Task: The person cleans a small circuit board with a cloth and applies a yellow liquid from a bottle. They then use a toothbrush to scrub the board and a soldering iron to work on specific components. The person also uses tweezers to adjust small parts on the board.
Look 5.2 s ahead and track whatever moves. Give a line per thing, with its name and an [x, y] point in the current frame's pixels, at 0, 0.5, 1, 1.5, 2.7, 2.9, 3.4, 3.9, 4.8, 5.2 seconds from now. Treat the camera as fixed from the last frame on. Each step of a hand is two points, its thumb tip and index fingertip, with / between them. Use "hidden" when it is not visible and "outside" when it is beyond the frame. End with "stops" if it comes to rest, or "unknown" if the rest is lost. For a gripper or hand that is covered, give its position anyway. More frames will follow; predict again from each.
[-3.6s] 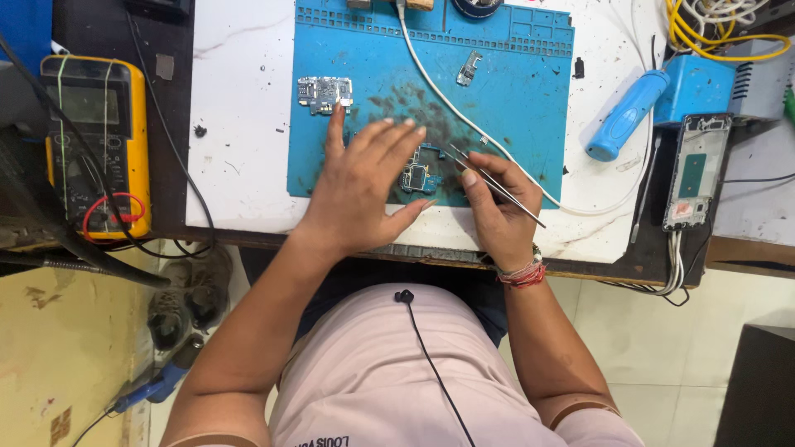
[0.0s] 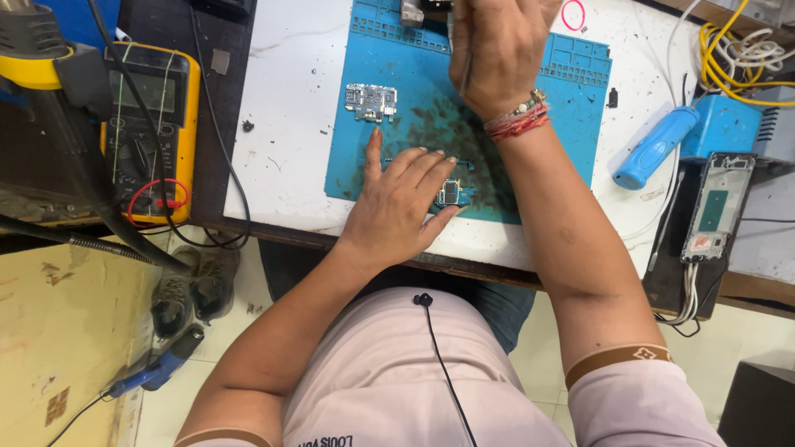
small blue circuit board: [445, 189] [444, 189] [444, 190] [447, 184] [449, 183] [448, 185] [450, 180] stops
metal tweezers: hidden hidden hidden [517, 211] [510, 235] [509, 236] [511, 232] [497, 230] [472, 214] [473, 219]
left hand: [455, 212]/[451, 160] [455, 213]/[451, 161] [454, 213]/[449, 161] [457, 206]/[449, 157] [459, 207]/[447, 174] [457, 207]/[447, 174] [456, 214]/[446, 165] [447, 209]/[441, 174] stops

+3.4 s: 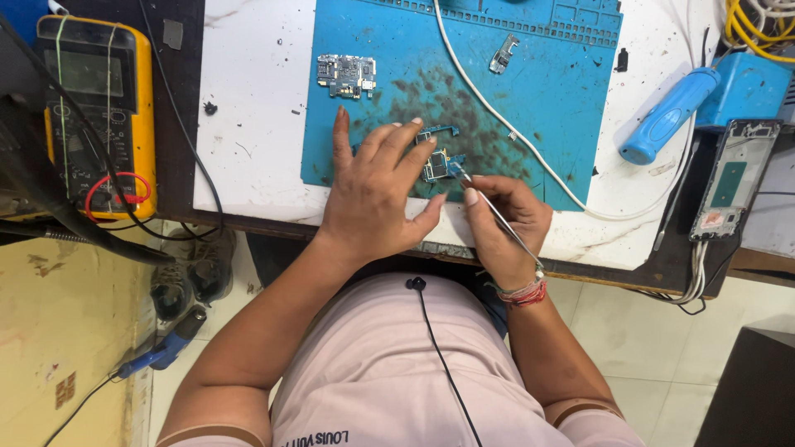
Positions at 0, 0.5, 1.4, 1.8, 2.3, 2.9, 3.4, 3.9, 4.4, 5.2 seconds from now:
small blue circuit board: [432, 161] [426, 160] [424, 151] [426, 158] [430, 153] [434, 150] [425, 148] stops
metal tweezers: [499, 217] [485, 216] [453, 200] [453, 205] [559, 106] stops
light blue cloth: hidden hidden hidden hidden hidden hidden [438, 262] [484, 227] [437, 153] [440, 152]
left hand: [440, 198]/[427, 144] [431, 193]/[422, 154] [431, 192]/[421, 149] [428, 194]/[422, 150] [426, 186]/[429, 144] [442, 194]/[434, 140] [452, 251]/[451, 238] [452, 244]/[447, 233] [418, 186]/[414, 130] [421, 186]/[417, 129]
right hand: [472, 192]/[475, 179] [457, 189]/[460, 178] [424, 208]/[434, 171] [420, 216]/[437, 178] unknown

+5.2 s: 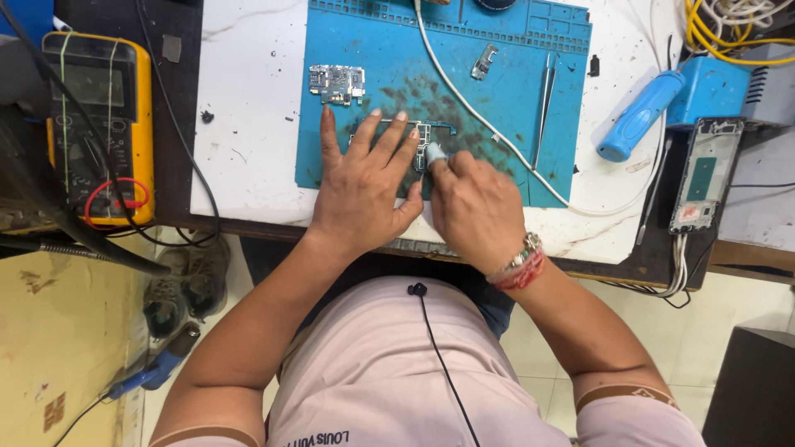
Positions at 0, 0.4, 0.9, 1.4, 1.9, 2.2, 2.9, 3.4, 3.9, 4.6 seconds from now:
light blue cloth: [435, 153] [434, 156] [448, 175] [460, 148] [435, 129] [439, 140] [439, 111] [441, 123] [442, 126] [435, 116]
right hand: [435, 191]/[438, 174] [435, 191]/[439, 174] [451, 193]/[448, 183] [459, 168]/[456, 155] [439, 155]/[434, 136] [442, 155]/[437, 141] [444, 144]/[438, 124] [448, 150]/[443, 132] [447, 140]/[443, 127] [441, 135]/[429, 120]

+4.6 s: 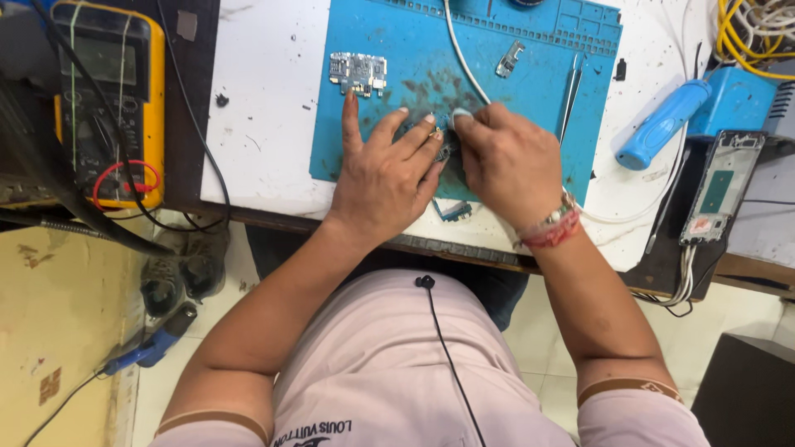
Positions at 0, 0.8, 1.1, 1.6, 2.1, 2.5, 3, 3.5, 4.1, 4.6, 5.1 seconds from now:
small blue circuit board: [442, 147] [442, 146] [443, 153] [446, 148] [447, 146] [447, 149] [447, 150] [446, 149] [447, 144] [429, 163] [418, 143]
light blue cloth: [461, 117] [455, 116] [455, 114] [462, 111] [488, 122] [461, 119] [459, 125] [456, 121] [529, 74] [546, 84] [546, 84]
left hand: [438, 167]/[437, 136] [440, 166]/[436, 138] [440, 168]/[436, 140] [441, 165]/[437, 138] [440, 165]/[437, 139] [442, 165]/[437, 139] [442, 164]/[439, 135] [442, 164]/[438, 135] [443, 183]/[440, 129] [427, 204]/[425, 156] [418, 176]/[414, 163]
right hand: [465, 137]/[455, 120] [466, 138]/[451, 123] [466, 138]/[453, 125] [469, 134]/[456, 123] [487, 122]/[487, 114] [463, 136]/[454, 124] [466, 138]/[454, 121] [466, 141]/[453, 125] [515, 107]/[535, 77] outside unknown

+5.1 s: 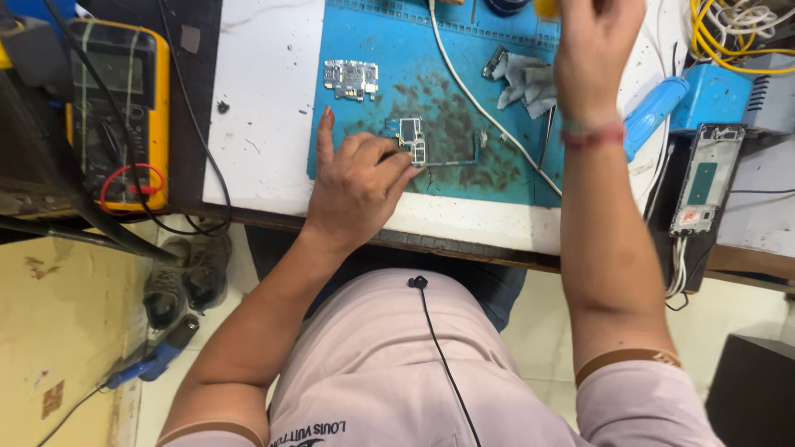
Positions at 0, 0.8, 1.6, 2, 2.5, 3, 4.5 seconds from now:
metal tweezers: [547, 137] [547, 137] [547, 137] [547, 137] [547, 137] [553, 121] [492, 170]
yellow squeeze bottle: hidden [496, 163] [496, 162] [465, 187] [239, 67] stops
left hand: [414, 175]/[410, 163] [410, 183]/[420, 158] [411, 182]/[421, 160] [439, 214]/[430, 165] [280, 69]/[244, 44] [283, 102]/[174, 63] [429, 171]/[423, 146]

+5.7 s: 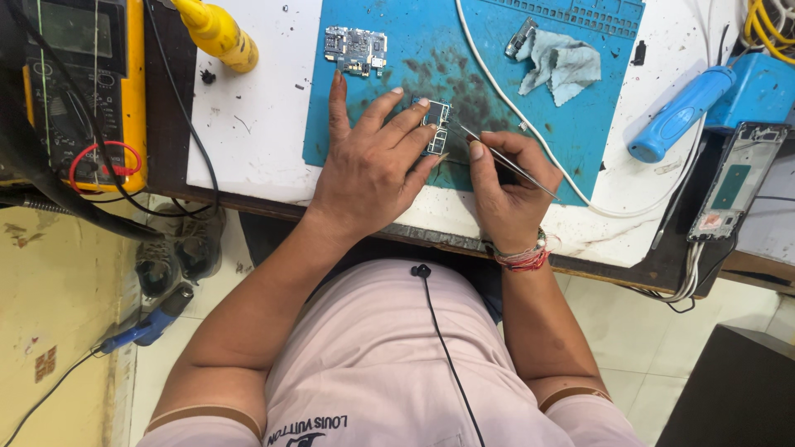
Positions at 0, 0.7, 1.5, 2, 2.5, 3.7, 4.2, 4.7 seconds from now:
metal tweezers: [509, 164] [511, 161] [511, 163] [508, 162] [510, 162] [580, 118] stops

